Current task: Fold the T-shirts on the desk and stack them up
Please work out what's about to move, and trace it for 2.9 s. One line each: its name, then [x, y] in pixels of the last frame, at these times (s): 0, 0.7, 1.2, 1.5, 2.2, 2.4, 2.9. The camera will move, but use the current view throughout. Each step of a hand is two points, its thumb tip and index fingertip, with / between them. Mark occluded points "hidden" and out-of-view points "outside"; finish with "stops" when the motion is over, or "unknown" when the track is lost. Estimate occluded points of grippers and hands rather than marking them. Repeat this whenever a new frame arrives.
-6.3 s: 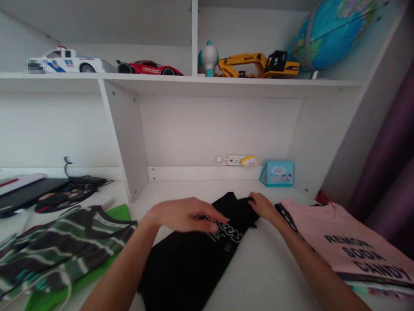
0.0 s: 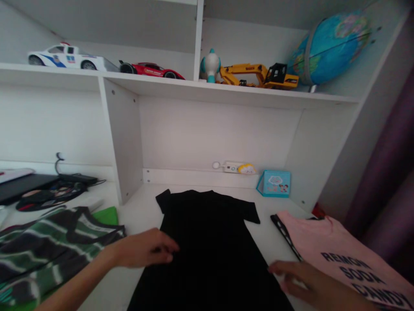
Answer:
left hand: [172, 259]/[180, 254] [203, 223]/[201, 211] [180, 207]/[177, 201] [166, 205]/[166, 198] [203, 223]/[202, 211] [207, 229]/[207, 215] [207, 233]/[205, 213]

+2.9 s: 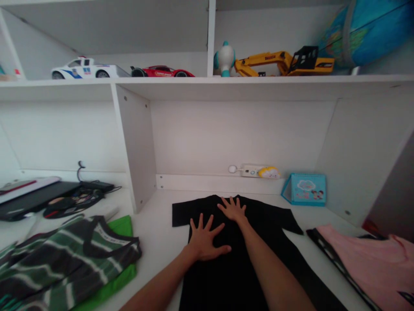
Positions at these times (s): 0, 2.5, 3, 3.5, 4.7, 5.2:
black T-shirt with white print: [236, 259] [252, 270] [254, 268] [262, 267] [243, 275] [250, 287]
left hand: [230, 249]/[225, 224] [223, 188]/[222, 188] [229, 199]/[228, 197] [232, 222]/[230, 211] [217, 212]/[216, 201] [220, 215]/[222, 210]

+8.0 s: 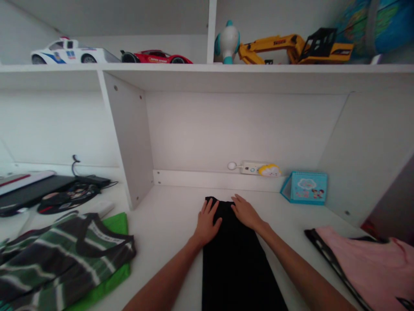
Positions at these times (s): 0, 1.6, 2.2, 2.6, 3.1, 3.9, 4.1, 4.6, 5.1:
black T-shirt with white print: [236, 257] [240, 272] [238, 236] [234, 234] [236, 235] [243, 269] [245, 273] [275, 204] [257, 271]
left hand: [220, 220]/[218, 204] [208, 204]/[213, 204] [213, 214]/[213, 204] [210, 214]/[209, 203] [219, 220]/[212, 206] [226, 223]/[223, 208] [235, 225]/[231, 213] [238, 185]/[237, 182] [238, 277]/[245, 268]

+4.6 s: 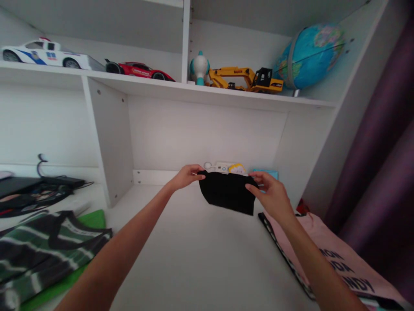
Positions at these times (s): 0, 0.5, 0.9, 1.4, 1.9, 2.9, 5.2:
black T-shirt with white print: [228, 191] [216, 242] [215, 234] [210, 242] [210, 242] [212, 246] [317, 249]
left hand: [204, 179]/[205, 177] [200, 247]/[207, 241] [193, 230]/[197, 224] [202, 238]/[197, 219] [202, 240]/[196, 217] [198, 229]/[196, 228] unknown
right hand: [245, 188]/[246, 178] [237, 236]/[229, 230] [222, 278]/[212, 261] [230, 213]/[230, 216] [218, 213]/[220, 204] [229, 236]/[232, 236] [237, 237]/[232, 231]

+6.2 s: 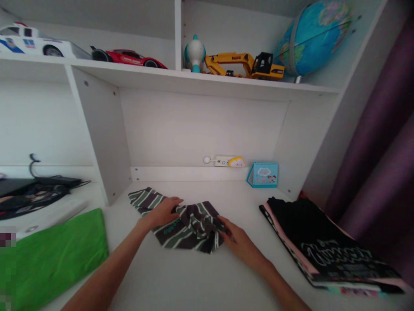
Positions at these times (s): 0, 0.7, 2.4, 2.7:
green and gray striped T-shirt: [184, 223] [193, 224] [194, 247] [177, 241]
left hand: [178, 216]/[186, 204] [164, 209]/[165, 208] [154, 204]/[153, 204] [147, 202]/[143, 210]
right hand: [222, 233]/[218, 217] [221, 186]/[220, 183] [257, 157]/[292, 133] [209, 167]/[209, 152]

